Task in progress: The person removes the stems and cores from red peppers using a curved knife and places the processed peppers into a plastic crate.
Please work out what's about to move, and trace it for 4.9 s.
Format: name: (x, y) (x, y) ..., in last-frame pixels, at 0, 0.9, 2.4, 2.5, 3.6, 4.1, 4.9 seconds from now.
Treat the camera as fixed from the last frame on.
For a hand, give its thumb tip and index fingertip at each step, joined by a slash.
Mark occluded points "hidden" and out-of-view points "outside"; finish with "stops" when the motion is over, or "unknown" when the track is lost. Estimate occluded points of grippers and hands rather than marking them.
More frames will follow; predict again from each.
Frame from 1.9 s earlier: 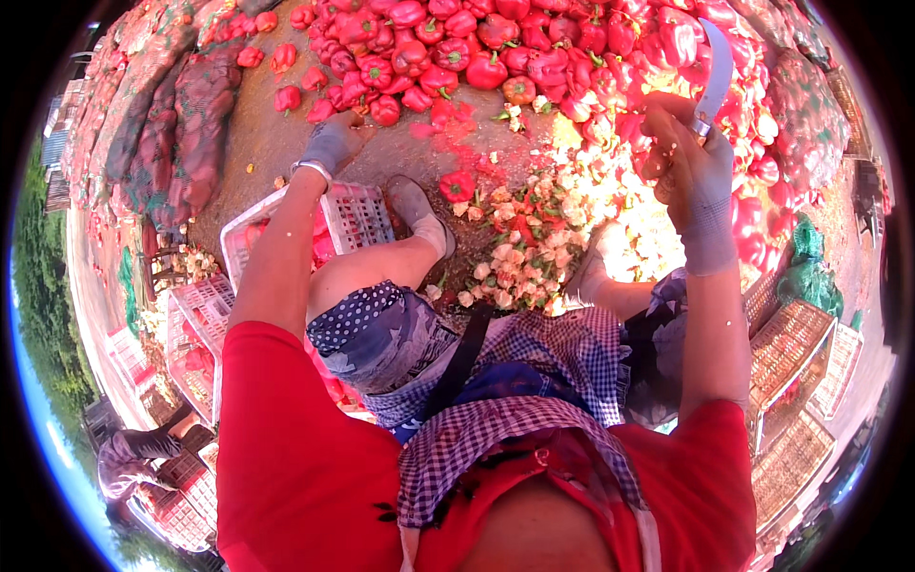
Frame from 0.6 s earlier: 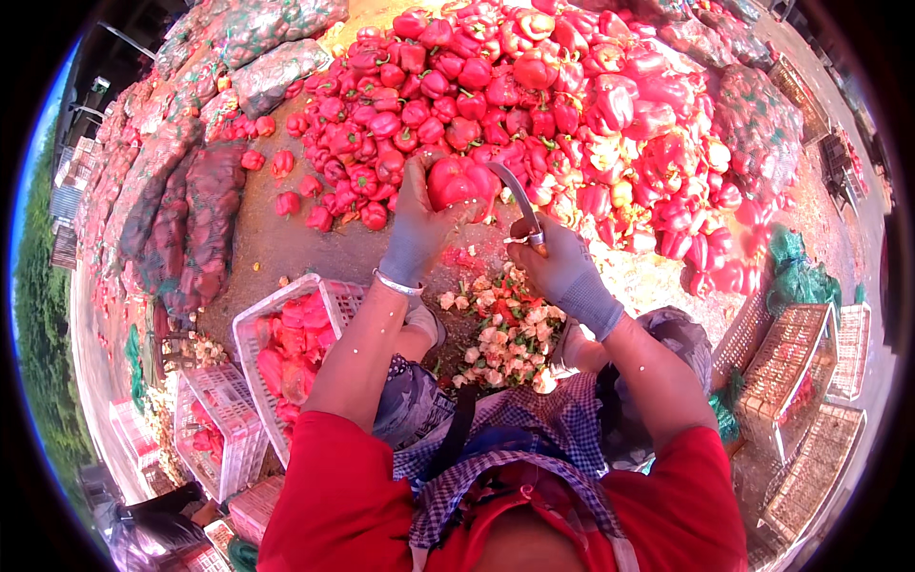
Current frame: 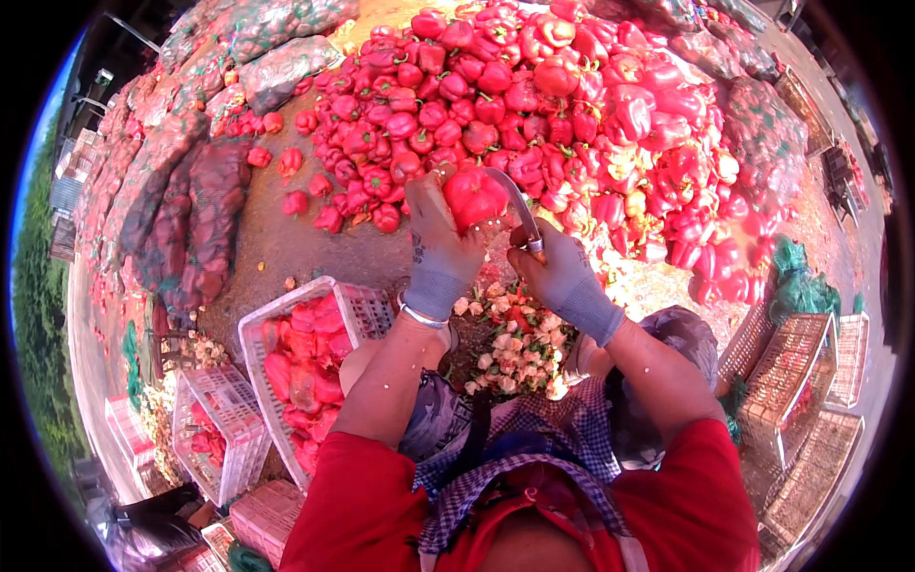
curved knife: (520, 209) (530, 194) (573, 171) (572, 168) (578, 186) (610, 162) (525, 140)
red bell pepper: (475, 197) (478, 213) (483, 244) (484, 243) (468, 233) (411, 215) (464, 222)
left hand: (495, 218)/(446, 170) (473, 213)/(459, 176) (488, 213)/(499, 195) (488, 212)/(498, 194) (461, 193)/(457, 184) (430, 181)/(409, 171) (497, 230)/(485, 193)
right hand: (515, 253)/(522, 242) (506, 254)/(517, 201) (526, 253)/(516, 202) (527, 253)/(516, 202) (518, 240)/(524, 200) (525, 220)/(541, 184) (504, 216)/(498, 161)

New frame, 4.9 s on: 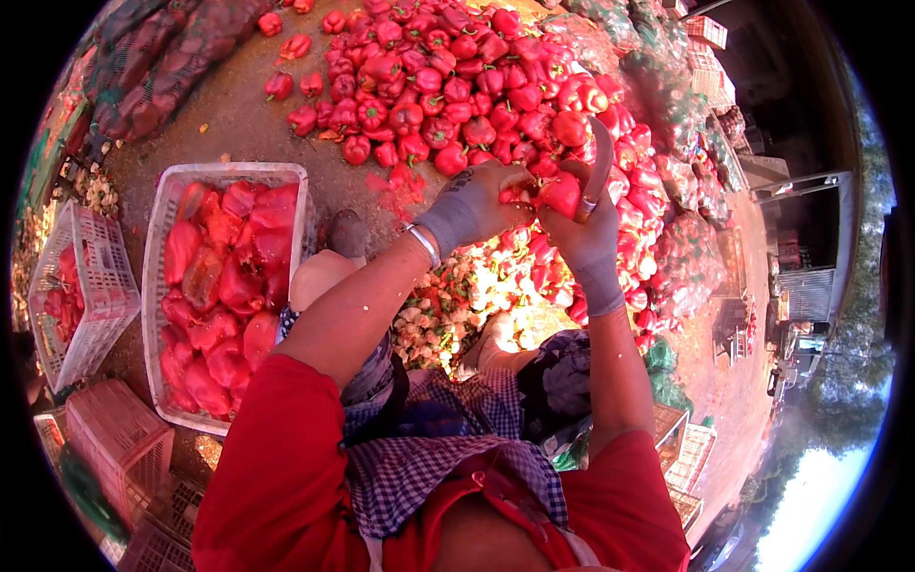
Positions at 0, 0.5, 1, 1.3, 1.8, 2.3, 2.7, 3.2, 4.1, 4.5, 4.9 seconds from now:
curved knife: (599, 167) (638, 171) (601, 106) (601, 97) (521, 178) (525, 193) (535, 213) (532, 228) (572, 189) (570, 189) (561, 192)
red bell pepper: (515, 192) (510, 171) (496, 146) (483, 168) (497, 200) (503, 225) (511, 242) (509, 251) (519, 213) (523, 226) (517, 239)
left hand: (521, 212)/(527, 180) (527, 184)/(526, 171) (500, 139)/(484, 133) (459, 116)/(491, 130) (496, 151)/(518, 168) (503, 182)/(509, 182) (523, 225)/(526, 203) (529, 211)/(530, 210) (518, 177)/(524, 183) (534, 210)/(542, 204) (532, 222)/(536, 218)
right hand: (547, 205)/(566, 167) (563, 193)/(583, 161) (540, 138)/(540, 121) (541, 138)/(536, 128) (500, 225)/(508, 182) (494, 243)/(508, 207) (503, 260)/(516, 222) (501, 268)/(517, 224) (518, 228)/(525, 208) (529, 220)/(527, 216) (526, 231)/(524, 236)

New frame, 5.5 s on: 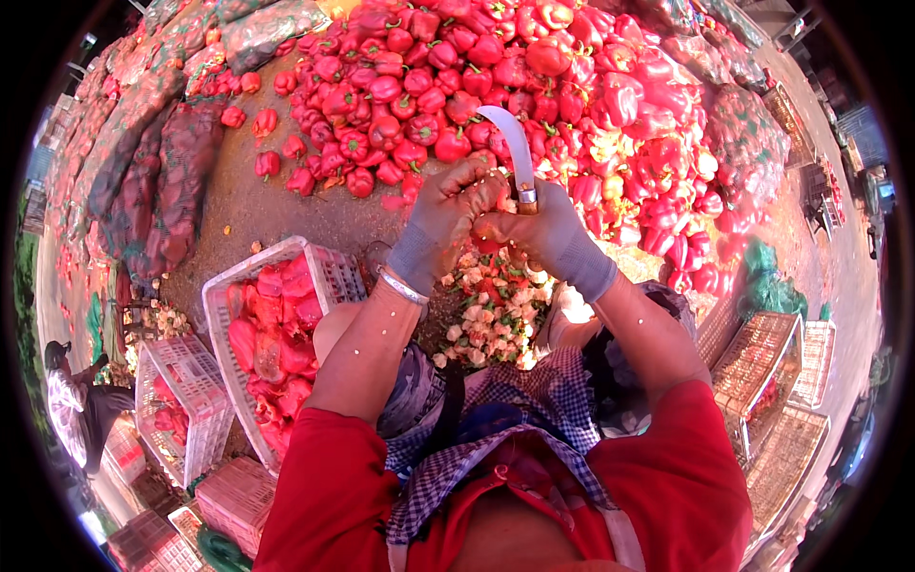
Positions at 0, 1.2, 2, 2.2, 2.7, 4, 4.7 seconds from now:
curved knife: (518, 150) (528, 112) (572, 131) (545, 149) (584, 118) (507, 135) (598, 133)
red bell pepper: (489, 217) (465, 177) (421, 159) (408, 158) (505, 182) (238, 301) hidden
left hand: (489, 181)/(498, 181) (467, 153)/(464, 145) (383, 138)/(417, 132) (352, 132)/(401, 117) (517, 178)/(516, 160) (264, 301)/(256, 290) (260, 238)/(253, 245)
right hand: (480, 220)/(488, 206) (485, 179)/(490, 180) (529, 197)/(523, 191) (534, 200)/(533, 186) (545, 171)/(546, 158) (484, 181)/(488, 179) (562, 175)/(560, 171)

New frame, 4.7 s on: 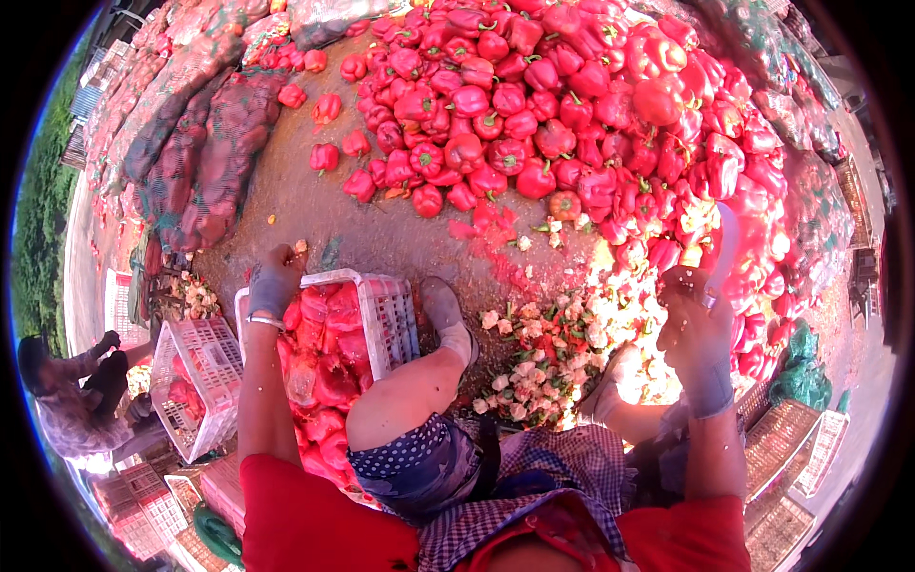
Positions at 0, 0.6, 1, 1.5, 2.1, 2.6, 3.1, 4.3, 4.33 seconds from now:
curved knife: (725, 252) (737, 291) (719, 283) (636, 288) (614, 275) (577, 289) (654, 268) stops
red bell pepper with green stem: (463, 153) (474, 141) (506, 158) (627, 304) (627, 280) (622, 300) (629, 305) (623, 348) (623, 349)
left hand: (308, 255)/(300, 259) (485, 153)/(452, 136) (515, 180)/(489, 152) (615, 308)/(601, 231) (613, 282)/(581, 228) (575, 250)/(539, 210) (614, 290)/(583, 242) (608, 336)/(611, 289) (607, 337)/(612, 290)
right hand: (676, 290)/(673, 282) (681, 322)/(682, 321) (663, 328)/(666, 306) (614, 339)/(620, 322) (600, 320)/(604, 310) (585, 330)/(592, 315) (621, 325)/(648, 260) (633, 335)/(633, 288) (634, 336)/(633, 290)

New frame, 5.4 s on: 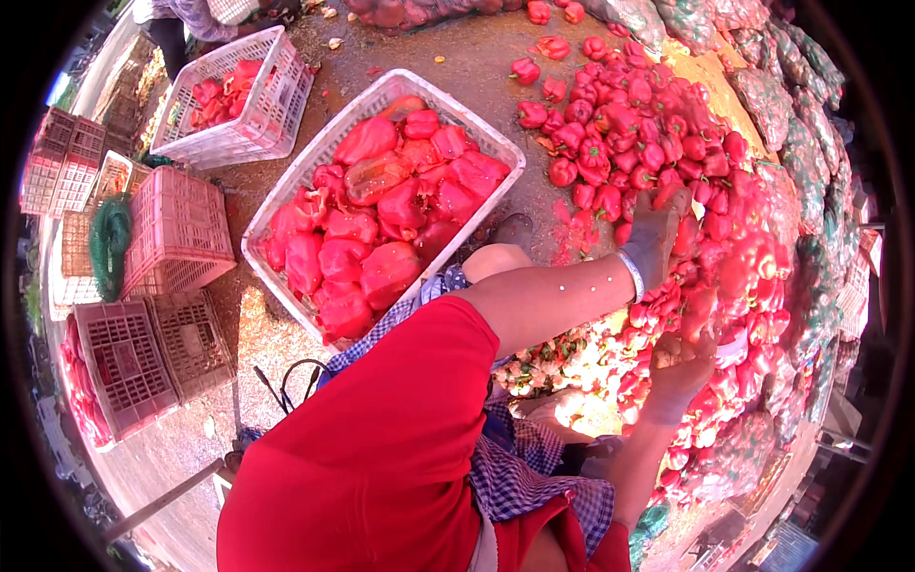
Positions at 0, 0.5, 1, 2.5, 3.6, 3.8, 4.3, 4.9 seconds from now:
curved knife: (729, 350) (815, 263) (735, 318) (711, 322) (735, 330) (736, 334) (733, 355) (715, 321)
red bell pepper with green stem: (678, 212) (684, 227) (701, 320) (679, 336) (707, 327) (709, 330) (703, 288) (685, 343)
red bell pepper half: hidden (488, 183) (444, 198) stops
left hand: (681, 195)/(670, 198) (666, 172)/(700, 217) (710, 291)/(715, 279) (686, 318)/(688, 315) (704, 311)/(711, 295) (708, 318)/(717, 303) (692, 229)/(711, 272) (705, 321)/(705, 333)
right hand: (708, 327)/(715, 308) (755, 246)/(749, 233) (705, 320)/(695, 323) (661, 329)/(664, 324) (682, 329)/(681, 320) (676, 338)/(681, 327) (693, 352)/(701, 341) (671, 334)/(675, 330)

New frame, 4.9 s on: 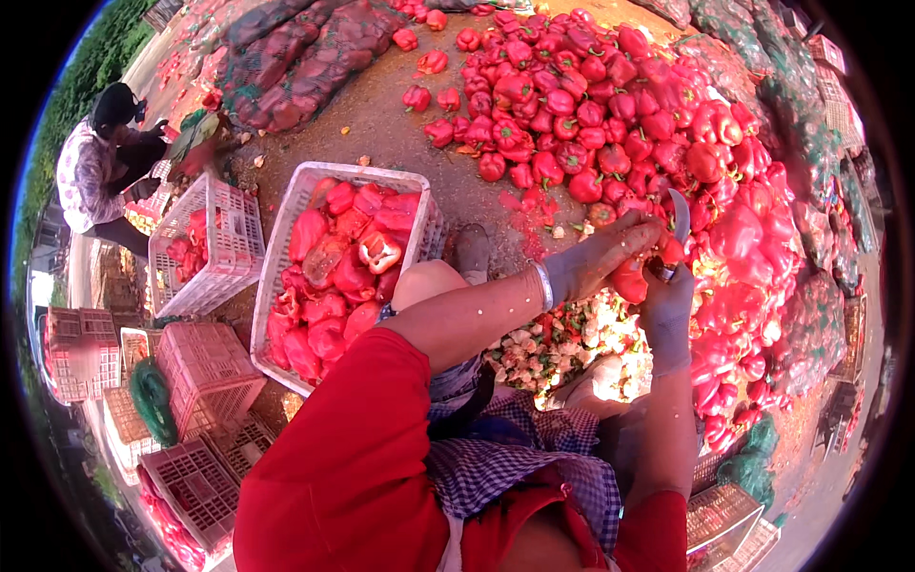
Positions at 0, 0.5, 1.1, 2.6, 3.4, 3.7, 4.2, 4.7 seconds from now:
curved knife: (681, 220) (698, 228) (708, 238) (646, 188) (670, 203) (670, 208) (653, 203) (627, 221)
red bell pepper with green stem: (639, 265) (606, 219) (633, 208) (320, 194) (315, 192) (315, 192) hidden hidden
left hand: (651, 229)/(667, 240) (610, 175)/(632, 183) (662, 205)/(651, 184) (330, 204)/(323, 187) (389, 256)/(391, 241) (334, 209)/(326, 182) (330, 189)/(307, 182) (329, 191)/(310, 186)
right hand: (639, 261)/(643, 254) (648, 252)/(648, 254) (664, 265)/(658, 255) (608, 213)/(606, 222) (631, 223)/(622, 234) (630, 228)/(625, 236) (613, 225)/(609, 233) (598, 246)/(599, 250)

